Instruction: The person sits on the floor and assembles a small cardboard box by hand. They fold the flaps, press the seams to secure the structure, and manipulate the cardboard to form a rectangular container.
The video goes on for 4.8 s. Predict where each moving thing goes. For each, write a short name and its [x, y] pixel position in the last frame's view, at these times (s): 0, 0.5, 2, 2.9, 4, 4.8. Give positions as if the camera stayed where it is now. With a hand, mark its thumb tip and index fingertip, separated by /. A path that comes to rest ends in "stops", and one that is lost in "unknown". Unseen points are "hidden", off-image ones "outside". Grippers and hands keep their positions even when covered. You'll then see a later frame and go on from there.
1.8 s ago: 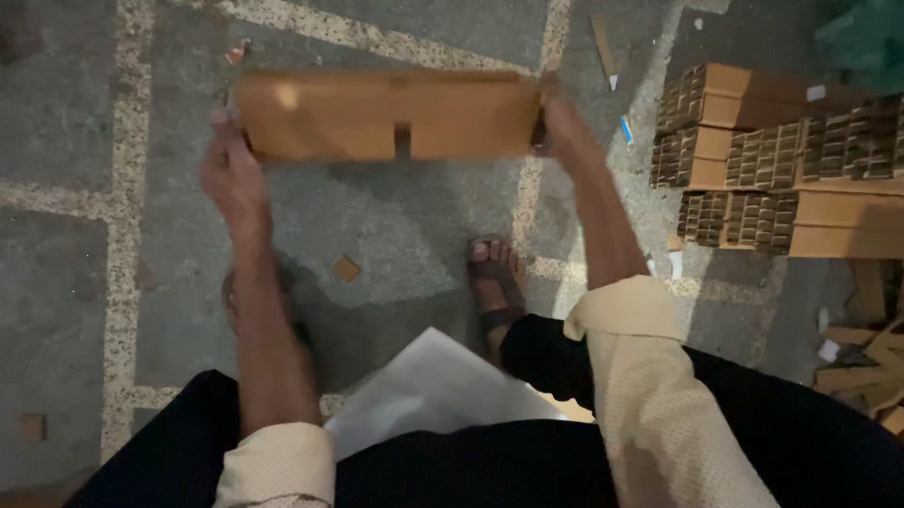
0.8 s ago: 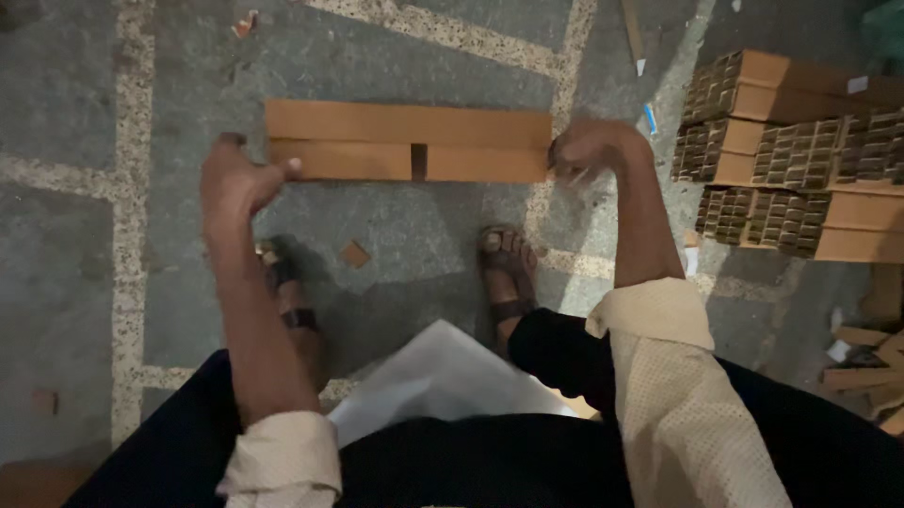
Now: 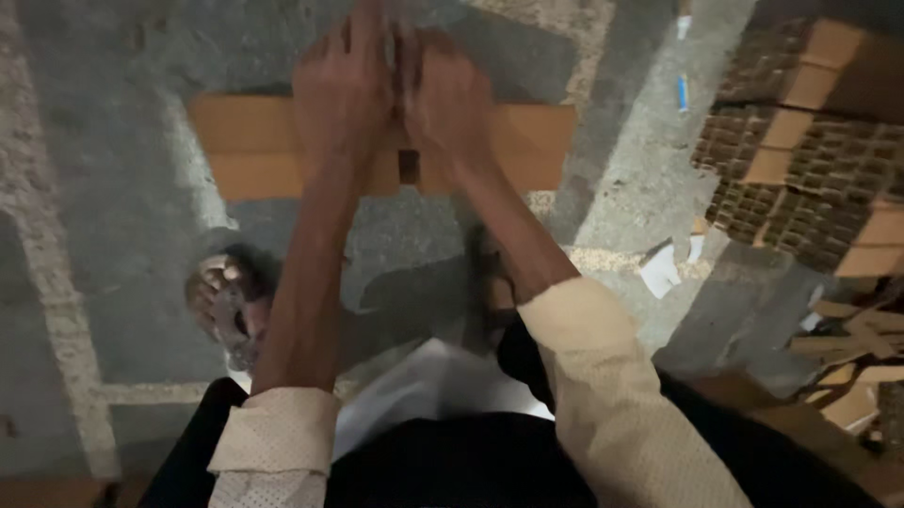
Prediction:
left hand: [389, 50]/[370, 18] [316, 51]/[292, 13] [209, 63]/[218, 80] [133, 42]/[202, 84] [163, 46]/[186, 58] [247, 27]/[237, 26]
right hand: [401, 65]/[408, 74] [445, 60]/[462, 82] [552, 65]/[534, 84] [580, 53]/[550, 57] [360, 106]/[362, 48] [446, 57]/[456, 83]

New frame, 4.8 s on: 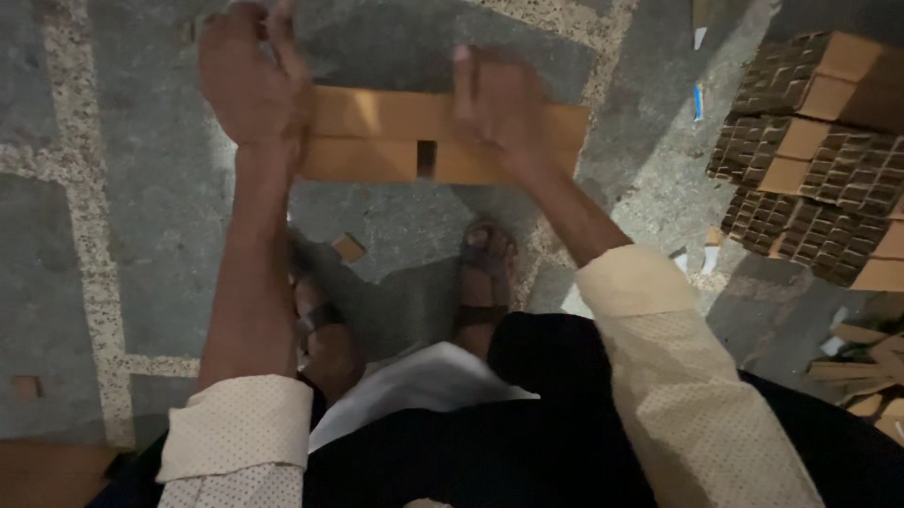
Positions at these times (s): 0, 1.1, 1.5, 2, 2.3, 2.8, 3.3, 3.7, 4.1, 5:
left hand: [279, 16]/[270, 16] [240, 55]/[255, 63] [231, 48]/[236, 43] [234, 53]/[244, 52] [240, 66]/[269, 62] [182, 64]/[231, 67] [415, 27]/outside [467, 21]/outside [284, 10]/outside [418, 31]/outside
right hand: [461, 50]/[471, 78] [478, 58]/[478, 55] [259, 44]/outside [348, 48]/[370, 74] [241, 45]/[266, 43] [203, 57]/[222, 33] [515, 77]/[517, 87] [534, 73]/[532, 90] [525, 86]/[517, 95] [522, 77]/[517, 93]

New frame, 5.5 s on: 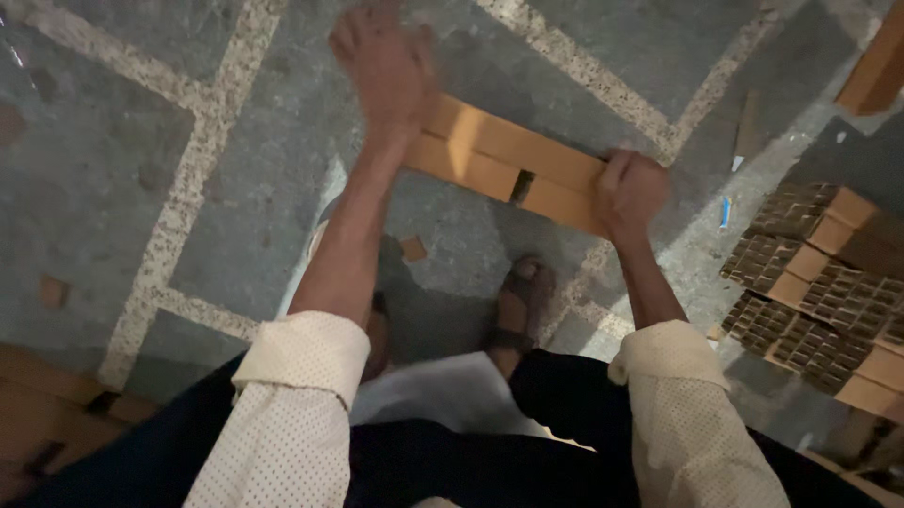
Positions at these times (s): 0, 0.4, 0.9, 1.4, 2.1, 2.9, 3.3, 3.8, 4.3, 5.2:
left hand: [423, 32]/[396, 3] [372, 48]/[376, 72] [368, 47]/[382, 62] [372, 41]/[382, 58] [357, 39]/[370, 52] [374, 35]/[378, 67] [370, 36]/[367, 62] [381, 35]/[372, 57] stops
right hand: [620, 151]/[608, 159] [552, 140]/[559, 144] [469, 103]/[486, 73] [631, 144]/[664, 119] [592, 136]/[616, 112] [666, 177]/[635, 168] [666, 179]/[627, 174] [672, 177]/[632, 172] [665, 180]/[631, 175] [664, 182]/[631, 176]

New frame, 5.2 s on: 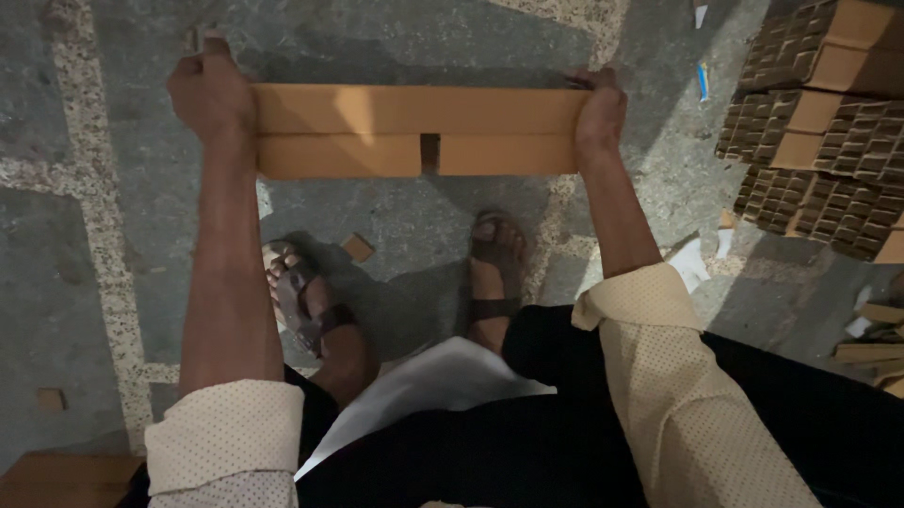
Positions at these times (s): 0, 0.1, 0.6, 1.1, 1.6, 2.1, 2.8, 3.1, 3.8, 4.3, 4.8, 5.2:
right hand: [608, 71]/[570, 77] [611, 66]/[569, 76] [615, 61]/[565, 76] stops

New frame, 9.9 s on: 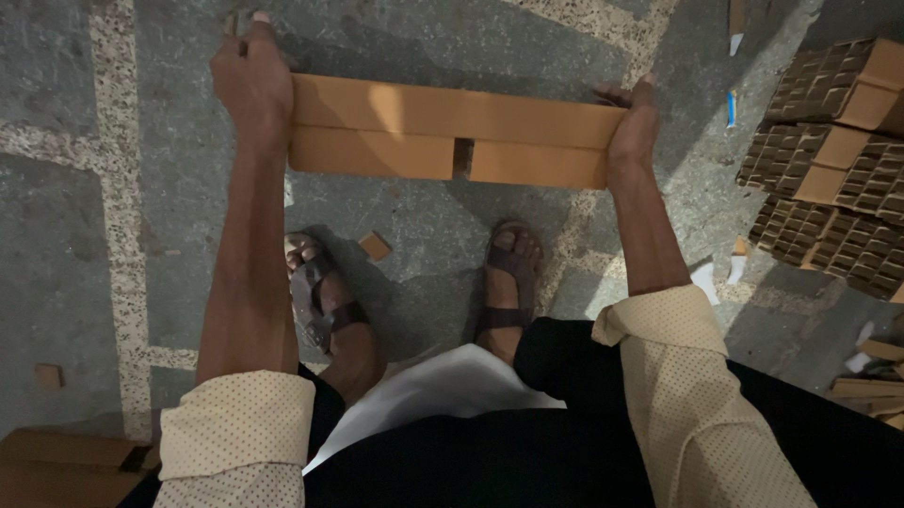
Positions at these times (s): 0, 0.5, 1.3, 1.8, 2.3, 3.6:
left hand: [257, 20]/[271, 40] [256, 18]/[269, 46] [257, 23]/[266, 41] [246, 9]/[263, 37] [345, 33]/[314, 9] [554, 126]/[541, 89]
right hand: [652, 76]/[597, 91] [652, 77]/[597, 90] [513, 91]/[525, 45] [441, 82]/[462, 45] [590, 76]/[589, 96] [595, 83]/[586, 87]

